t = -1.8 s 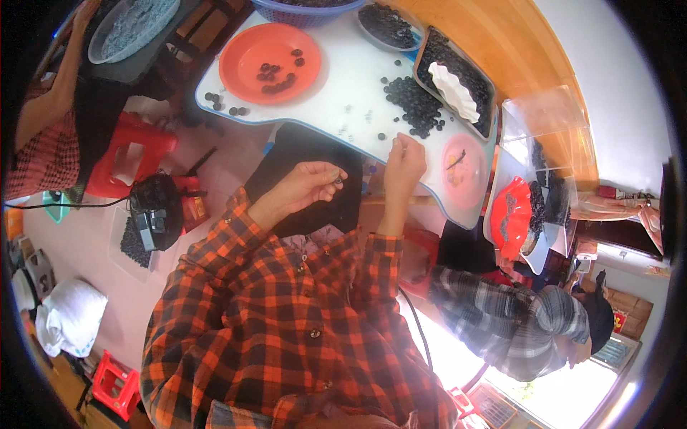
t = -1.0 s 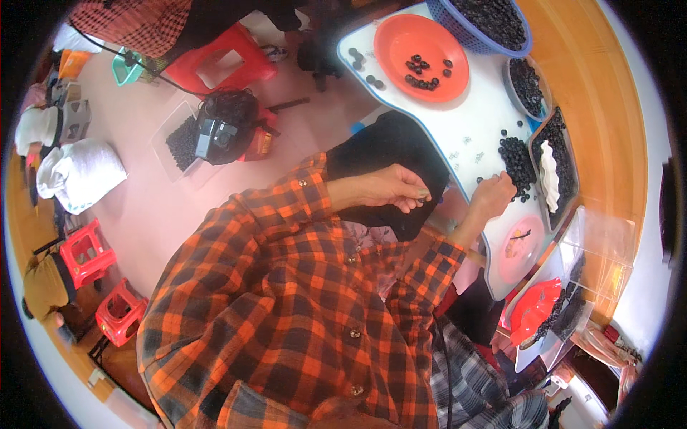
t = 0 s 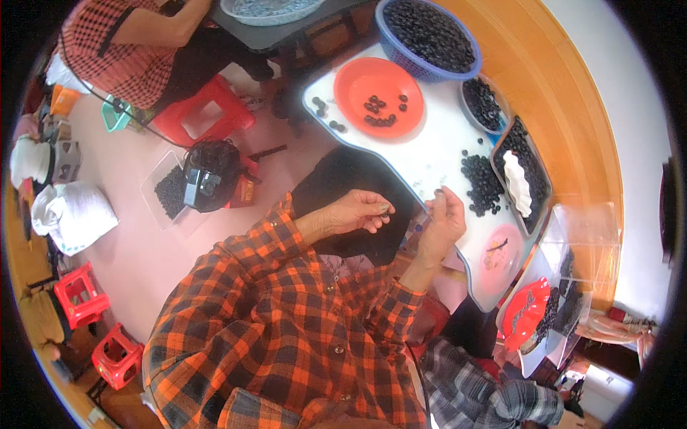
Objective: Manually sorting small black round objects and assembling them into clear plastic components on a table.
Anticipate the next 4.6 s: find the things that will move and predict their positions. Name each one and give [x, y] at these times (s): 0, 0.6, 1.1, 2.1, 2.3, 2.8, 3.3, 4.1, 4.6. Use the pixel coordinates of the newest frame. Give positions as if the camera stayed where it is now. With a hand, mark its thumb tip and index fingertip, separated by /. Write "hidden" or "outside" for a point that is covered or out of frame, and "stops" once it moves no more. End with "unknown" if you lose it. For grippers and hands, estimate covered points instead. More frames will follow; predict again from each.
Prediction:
small black round piece: [385, 211] [406, 202] [408, 206] [415, 208] [417, 208] [410, 202] [407, 198] [401, 193] [404, 185]
small dark round insert: [438, 192] [416, 206] [412, 208] hidden hidden hidden hidden hidden hidden
left hand: [384, 204]/[391, 210] [400, 191]/[411, 197] [405, 192]/[415, 198] [409, 202]/[419, 203] [410, 201]/[420, 203] [404, 197]/[414, 197] [397, 199]/[402, 198] [392, 189]/[401, 192] [399, 177]/[407, 184]
right hand: [441, 193]/[443, 187] [418, 210]/[423, 203] [415, 213]/[420, 208] [420, 215]/[426, 209] [419, 214]/[427, 210] [413, 209]/[417, 205] [403, 207]/[407, 204] [405, 200]/[407, 194] [417, 200]/[419, 195]

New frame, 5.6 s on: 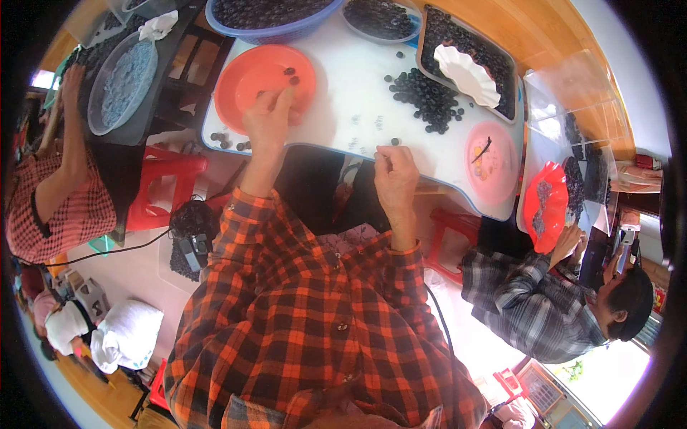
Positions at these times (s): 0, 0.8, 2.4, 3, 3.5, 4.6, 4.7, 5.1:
small black round piece: [395, 142] [393, 141] [351, 153] [344, 150] [346, 153] [355, 160] [357, 161] [359, 164]
left hand: [291, 91]/[292, 90] [365, 153]/[364, 146] [340, 149]/[354, 141] [335, 147]/[350, 141] [336, 144]/[349, 144] [348, 156]/[360, 153] [349, 156]/[361, 154] [352, 161]/[363, 160]
right hand: [382, 154]/[383, 149] [397, 147]/[400, 136] [389, 142]/[390, 141] [375, 150]/[377, 150] [361, 158]/[362, 156] [366, 161]/[369, 161] [387, 148]/[389, 148] [432, 140]/[434, 123]

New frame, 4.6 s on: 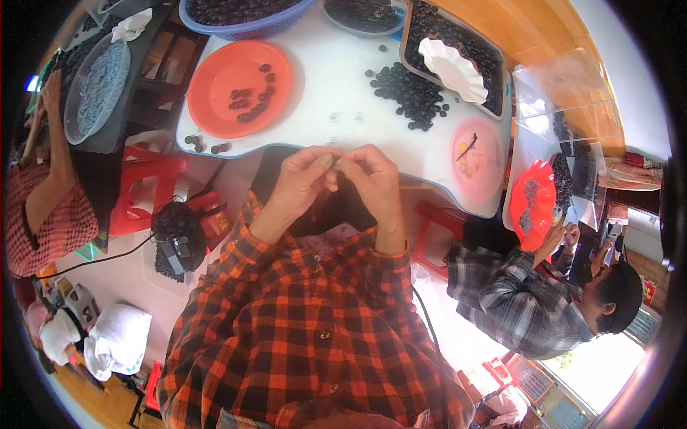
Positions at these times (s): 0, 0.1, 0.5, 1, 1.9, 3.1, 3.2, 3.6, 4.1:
small dark round insert: hidden hidden hidden hidden hidden [376, 140] [369, 145] [349, 154] [342, 157]
right hand: [346, 161]/[348, 161] [368, 147]/[370, 146] [415, 138]/[418, 120] [411, 138]/[410, 118] [408, 139]/[409, 128] [380, 143]/[380, 137] [373, 149]/[374, 143] [351, 157]/[355, 149] [344, 160]/[348, 155]

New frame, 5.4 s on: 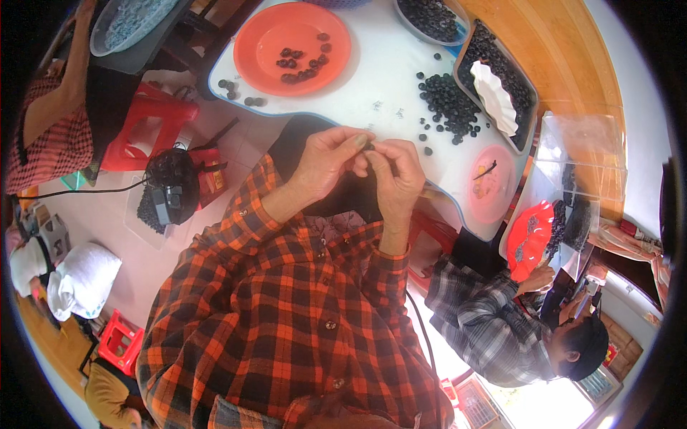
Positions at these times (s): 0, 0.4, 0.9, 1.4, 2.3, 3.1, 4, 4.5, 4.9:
small black round piece: hidden hidden hidden hidden [423, 137] [423, 137] [407, 139] [397, 140] [387, 143]
left hand: [359, 137]/[371, 135] [359, 141]/[372, 138] [356, 141]/[364, 140] [352, 146]/[358, 145] [334, 126]/[342, 125] [321, 66]/[317, 55] [412, 141]/[419, 134] [389, 132]/[403, 132] [379, 137]/[393, 132]
right hand: [371, 151]/[377, 146] [374, 150]/[380, 147] [364, 150]/[370, 147] [360, 155]/[364, 150] [391, 152]/[395, 148] [379, 142]/[382, 142] [426, 164]/[427, 164] [418, 157]/[418, 156] [405, 155]/[407, 154]

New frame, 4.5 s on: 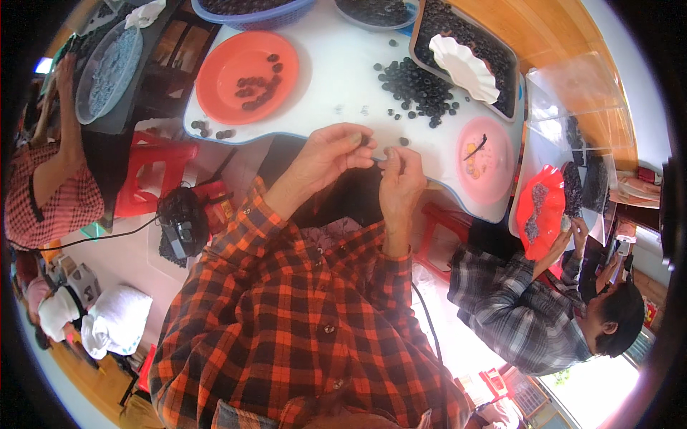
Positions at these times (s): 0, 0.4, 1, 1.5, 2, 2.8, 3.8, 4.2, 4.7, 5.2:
small black round piece: [364, 139] [354, 144] [354, 151] [350, 157] [339, 156] [341, 158] [335, 147] [335, 146] [333, 147] [324, 145]
small dark round insert: hidden hidden hidden hidden hidden hidden [358, 138] [348, 146] stops
small clear plastic piece: [379, 157] [364, 150] hidden hidden hidden hidden [348, 144] hidden hidden hidden
left hand: [354, 133]/[370, 129] [344, 140]/[358, 132] [345, 148]/[357, 142] [345, 154]/[356, 150] [330, 151]/[342, 149] [332, 152]/[344, 151] [325, 144]/[341, 140] [323, 143]/[339, 137] [323, 144]/[339, 137] [315, 143]/[331, 136]
right hand: [394, 151]/[394, 150] [374, 152]/[376, 151] [363, 155]/[367, 150] [358, 157]/[364, 154] [365, 143]/[367, 140] [396, 116]/[399, 110] [363, 139]/[360, 131] [351, 150]/[350, 141] stops

